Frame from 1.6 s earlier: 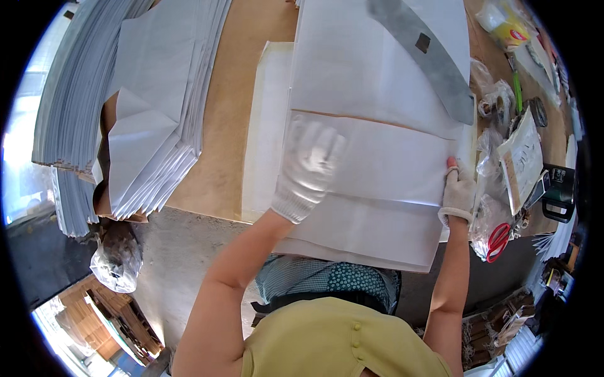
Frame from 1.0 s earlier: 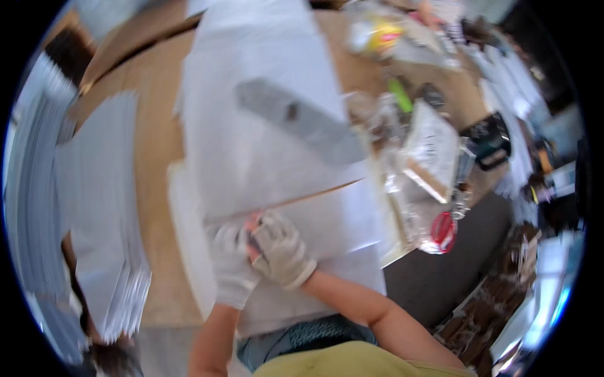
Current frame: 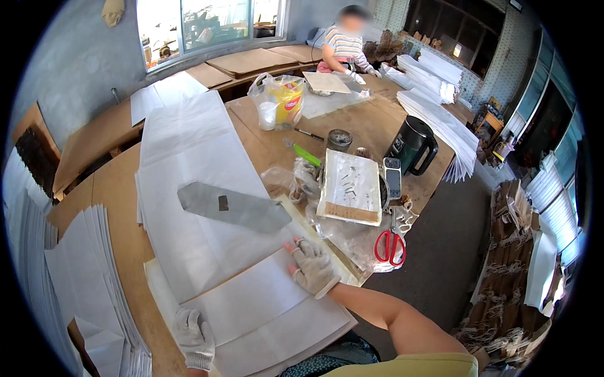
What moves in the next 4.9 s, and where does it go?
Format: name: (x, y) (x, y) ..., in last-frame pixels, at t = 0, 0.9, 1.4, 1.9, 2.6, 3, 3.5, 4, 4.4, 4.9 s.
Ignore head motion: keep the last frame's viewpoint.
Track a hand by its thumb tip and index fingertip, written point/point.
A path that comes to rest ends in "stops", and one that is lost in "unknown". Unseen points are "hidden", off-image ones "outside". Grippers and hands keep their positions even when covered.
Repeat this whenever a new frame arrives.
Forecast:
white paper bag with brown lining: (225, 243) (471, 322) (471, 322) (471, 322) (226, 328) (221, 326) (246, 312) (281, 272) (297, 261) (281, 269)
left hand: (204, 325)/(198, 314) (255, 331)/(254, 320) (265, 344)/(264, 333) (255, 348)/(254, 340) (230, 309)/(219, 287) (235, 312)/(226, 294) (289, 360)/(283, 358) (304, 314)/(301, 305) (310, 313)/(300, 310) (291, 311)/(289, 303)

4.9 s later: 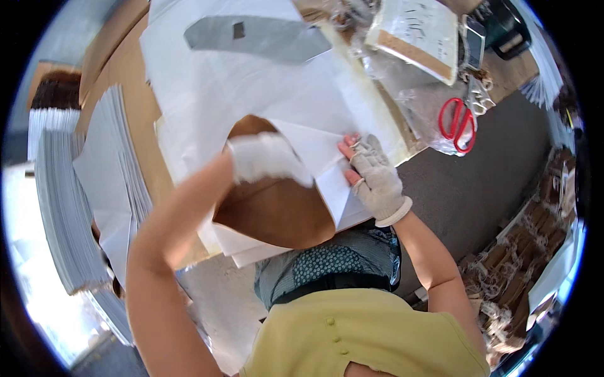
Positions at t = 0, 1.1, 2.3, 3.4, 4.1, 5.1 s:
white paper bag with brown lining: (260, 99) (160, 146) (171, 160) (161, 166) (179, 165) (220, 140)
gray metal folding template: (247, 33) (247, 33) (247, 33) (306, 154) (259, 193) (264, 165)
left hand: (305, 177)/(307, 164) (204, 204)/(203, 177) (223, 197)/(204, 174) (231, 231)/(206, 211) (226, 229)/(221, 225) (234, 187)/(212, 160)
right hand: (347, 172)/(343, 143) (284, 173)/(272, 133) (292, 244)/(273, 239) (375, 114)/(375, 97) (324, 148)/(319, 132) (316, 169)/(293, 127)

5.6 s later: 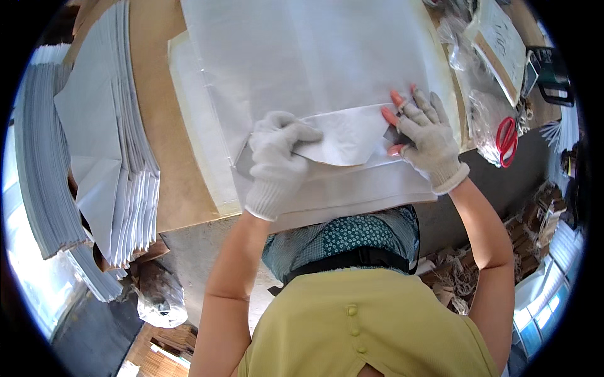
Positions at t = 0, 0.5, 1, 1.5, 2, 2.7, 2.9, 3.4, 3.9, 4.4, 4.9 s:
white paper bag with brown lining: (316, 66) (323, 58) (300, 57) (184, 77) (97, 143) (95, 129) stops
gray metal folding template: (393, 135) (393, 135) (328, 150) (369, 52) (328, 20) stops
white paper bag with brown lining: (349, 190) (349, 190) (349, 190) (349, 190) (349, 190) (257, 82) (275, 66) (277, 50) (279, 34) (283, 32) (287, 30)
left hand: (313, 149)/(317, 139) (315, 138)/(307, 113) (226, 189)/(225, 168) (99, 239)/(103, 221) (72, 241)/(78, 240) (217, 179)/(216, 183) (210, 153)/(218, 161) (228, 137)/(234, 155) (223, 108)/(221, 137) (251, 99)/(238, 90) (292, 96)/(273, 79)
right hand: (400, 143)/(389, 111) (339, 125)/(326, 100) (421, 139)/(418, 108) (477, 86)/(474, 70) (466, 147)/(472, 115) (493, 132)/(490, 129) (461, 105)/(455, 94) (448, 83)/(439, 90) (413, 61)/(416, 64) (416, 68)/(423, 78) (270, 108)/(254, 76)

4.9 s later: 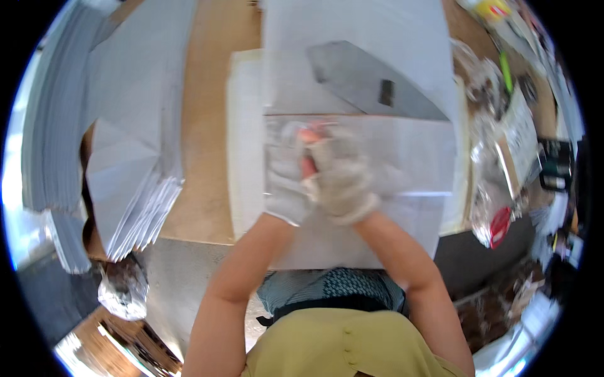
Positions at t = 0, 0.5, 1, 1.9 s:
white paper bag with brown lining: (354, 99) (385, 92) (385, 111) (386, 109)
left hand: (337, 160)/(323, 139) (341, 154)/(332, 137) (336, 160)/(324, 153) (340, 161)/(332, 156)
right hand: (313, 164)/(310, 132) (435, 151)/(452, 130) (443, 156)/(457, 139) (448, 158)/(461, 142)

